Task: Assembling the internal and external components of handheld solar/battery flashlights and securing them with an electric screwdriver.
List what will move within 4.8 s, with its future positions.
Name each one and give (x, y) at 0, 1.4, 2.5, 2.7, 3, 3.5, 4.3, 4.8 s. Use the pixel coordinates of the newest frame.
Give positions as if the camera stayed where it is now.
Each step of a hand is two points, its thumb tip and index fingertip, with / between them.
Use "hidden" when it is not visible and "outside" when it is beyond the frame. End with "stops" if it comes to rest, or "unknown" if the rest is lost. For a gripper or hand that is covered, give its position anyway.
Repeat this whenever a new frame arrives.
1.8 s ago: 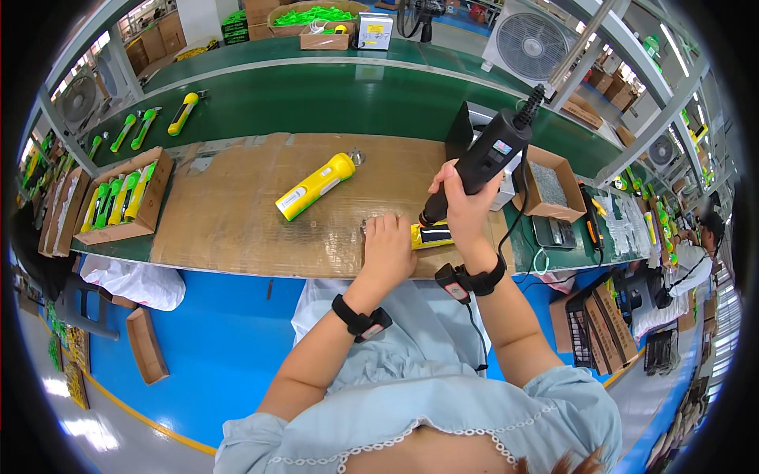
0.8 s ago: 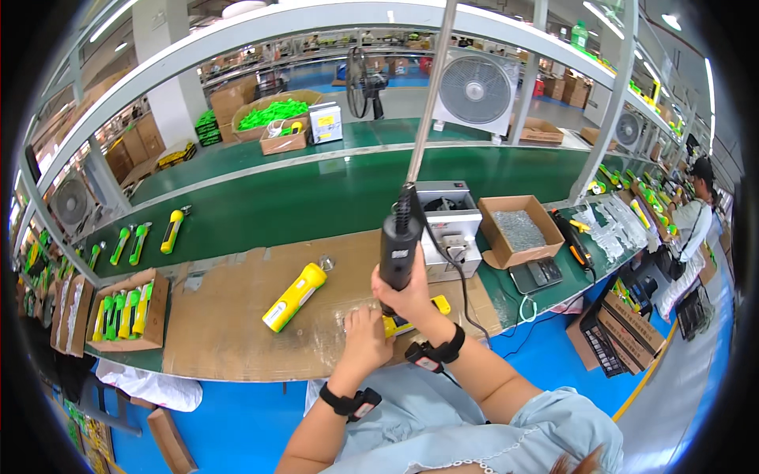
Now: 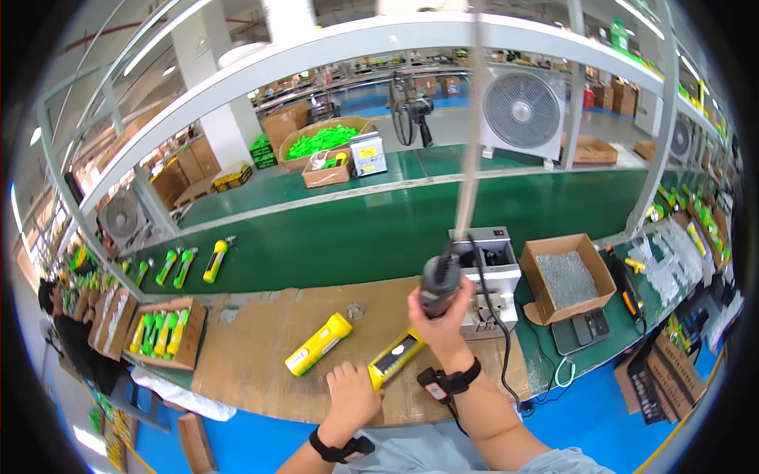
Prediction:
black electric screwdriver: (439, 287) (551, 284) (485, 327) (484, 328) (490, 326) (498, 337) (496, 327) (496, 320)
yellow solar flashlight: (391, 360) (392, 239) stops
green and yellow solar flashlight: (319, 344) (396, 344) (389, 355) (394, 346) (399, 350) (400, 355) (396, 346) (401, 346)
left hand: (383, 391)/(366, 372) (400, 323)/(387, 312) (399, 318)/(394, 314) (394, 313)/(391, 308) (398, 329)/(386, 321) (409, 365)/(413, 342) (403, 363)/(401, 339) (406, 360)/(403, 339)
right hand: (406, 307)/(442, 270) (517, 282)/(550, 265) (448, 338)/(481, 295) (453, 338)/(486, 294) (463, 334)/(494, 291) (470, 343)/(502, 298) (466, 329)/(500, 293) (460, 326)/(486, 296)

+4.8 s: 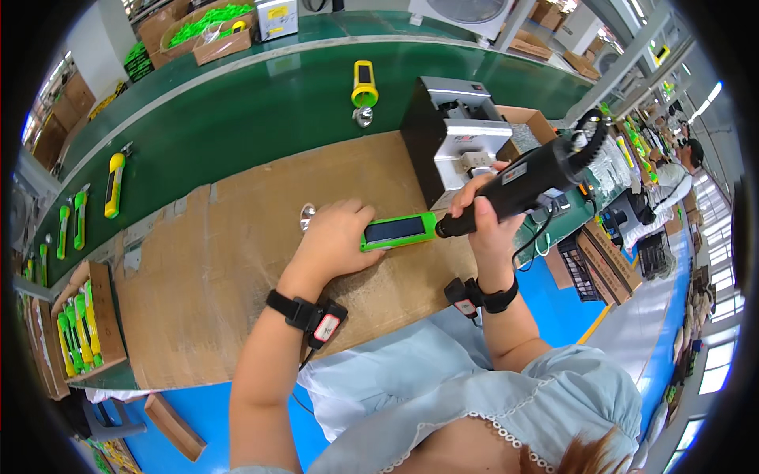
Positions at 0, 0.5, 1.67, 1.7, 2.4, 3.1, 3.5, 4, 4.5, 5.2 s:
black electric screwdriver: (515, 187) (532, 192) (533, 172) (531, 172) (534, 170) (505, 168) (501, 166) (526, 176) (538, 194) (548, 128)
green and yellow solar flashlight: (387, 233) (380, 237) (389, 243) (388, 242) (390, 243) (389, 238) (388, 237) (401, 244) (414, 251) (411, 252)
left hand: (377, 251)/(367, 224) (370, 255)/(361, 228) (378, 259)/(374, 232) (378, 258)/(374, 231) (380, 258)/(375, 231) (382, 255)/(375, 227) (381, 254)/(376, 224) (393, 266)/(390, 232) (404, 271)/(404, 240) (391, 267)/(389, 241)
right hand: (470, 197)/(493, 159) (486, 199)/(516, 156) (508, 179)/(521, 135) (505, 178)/(517, 135) (511, 173)/(520, 132) (472, 176)/(488, 138) (468, 177)/(480, 142) (493, 191)/(508, 143) (507, 204)/(524, 165) (525, 119)/(551, 101)

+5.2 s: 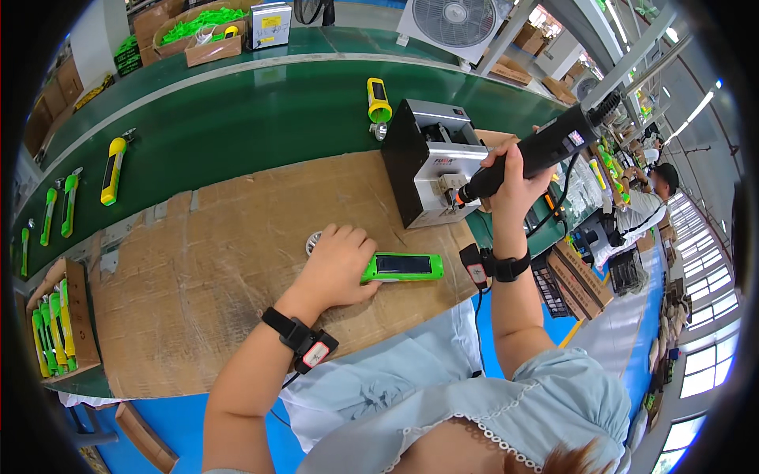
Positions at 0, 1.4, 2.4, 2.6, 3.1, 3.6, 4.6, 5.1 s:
black electric screwdriver: (531, 154) (536, 195) (516, 209) (494, 212) (467, 206) (469, 215) (463, 220) (463, 220)
green and yellow solar flashlight: (394, 267) (394, 257) (391, 258) (382, 259) (377, 260) (389, 265) (399, 267) (395, 269)
right hand: (511, 145)/(536, 128) (509, 187)/(534, 157) (487, 214)/(507, 166) (451, 217)/(477, 168) (405, 225)/(434, 178) (428, 245)/(450, 179) (436, 246)/(444, 246) (456, 168)/(463, 165)

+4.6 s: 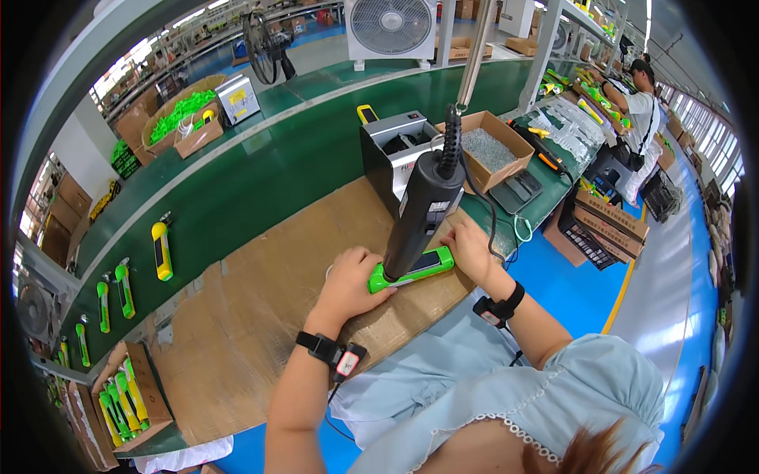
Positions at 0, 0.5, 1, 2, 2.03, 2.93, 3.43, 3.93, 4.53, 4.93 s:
black electric screwdriver: (425, 213) (425, 213) (425, 213) (483, 134) (485, 133) (467, 140) (428, 175) (413, 177) (400, 179) (434, 155)
green and yellow solar flashlight: (407, 270) (403, 273) (402, 270) (403, 266) (404, 266) (403, 269) (404, 270) (401, 270) (399, 268) (376, 255)
left hand: (392, 289)/(375, 268) (393, 291)/(379, 262) (395, 287)/(385, 259) (394, 286)/(383, 261) (394, 286)/(383, 261) (389, 287)/(380, 261) (389, 286)/(379, 261) (389, 286)/(379, 260) (392, 283)/(378, 258) (374, 268)/(358, 246)
right hand: (444, 241)/(451, 238) (423, 166)/(428, 161) (410, 132)/(420, 136) (459, 140)/(483, 116) (458, 140)/(481, 118) (435, 145)/(444, 123) (385, 191)/(390, 157) (372, 193)/(378, 168) (364, 205)/(367, 181) (419, 167)/(411, 117)

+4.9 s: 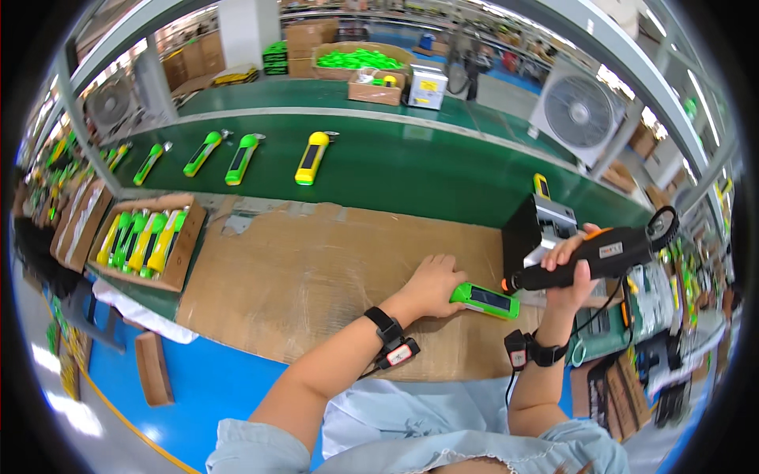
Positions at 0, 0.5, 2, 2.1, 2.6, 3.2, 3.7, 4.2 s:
black electric screwdriver: (587, 261) (530, 275) (530, 271) (529, 262) (492, 230) (498, 232) (606, 235) (606, 250)
green and yellow solar flashlight: (477, 299) (436, 225) (478, 195) stops
yellow solar flashlight: (311, 158) (311, 158) (290, 159) (314, 174) (382, 307) (453, 346) (491, 352) (477, 353)
green solar flashlight: (241, 159) (241, 159) (266, 156) (286, 169) (339, 287) (334, 294) stops
left hand: (464, 306)/(464, 281) (418, 250)/(397, 234) (282, 186)/(259, 179) (300, 206)/(275, 195) (350, 318)/(325, 303) (421, 341)/(410, 314) (453, 357)/(459, 332) (474, 357)/(478, 331)
right hand: (576, 262)/(586, 222) (503, 275)/(526, 242) (495, 265)/(524, 245) (498, 260)/(526, 243) (475, 247)/(507, 227) (483, 248)/(518, 226) (585, 240)/(610, 230) (588, 244)/(608, 241)

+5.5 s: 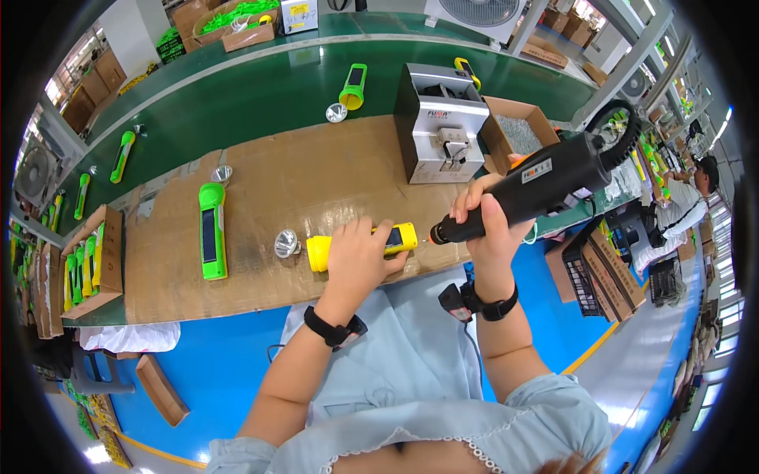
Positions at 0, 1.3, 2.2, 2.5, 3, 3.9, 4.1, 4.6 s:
black electric screwdriver: (529, 190) (560, 164) (528, 153) (516, 168) (477, 159) (530, 95) (521, 93) (467, 200)
left hand: (400, 253)/(389, 226) (409, 253)/(394, 228) (416, 252)/(413, 225) (416, 254)/(411, 226) (415, 251)/(406, 222) (380, 254)/(369, 222) (357, 259)/(346, 227) (360, 254)/(349, 226)
right hand: (478, 193)/(511, 151) (533, 149)/(562, 116) (500, 142)/(524, 109) (480, 167)/(505, 128) (433, 168)/(453, 138) (505, 81)/(535, 75) (495, 83)/(522, 73) (438, 204)/(464, 138)

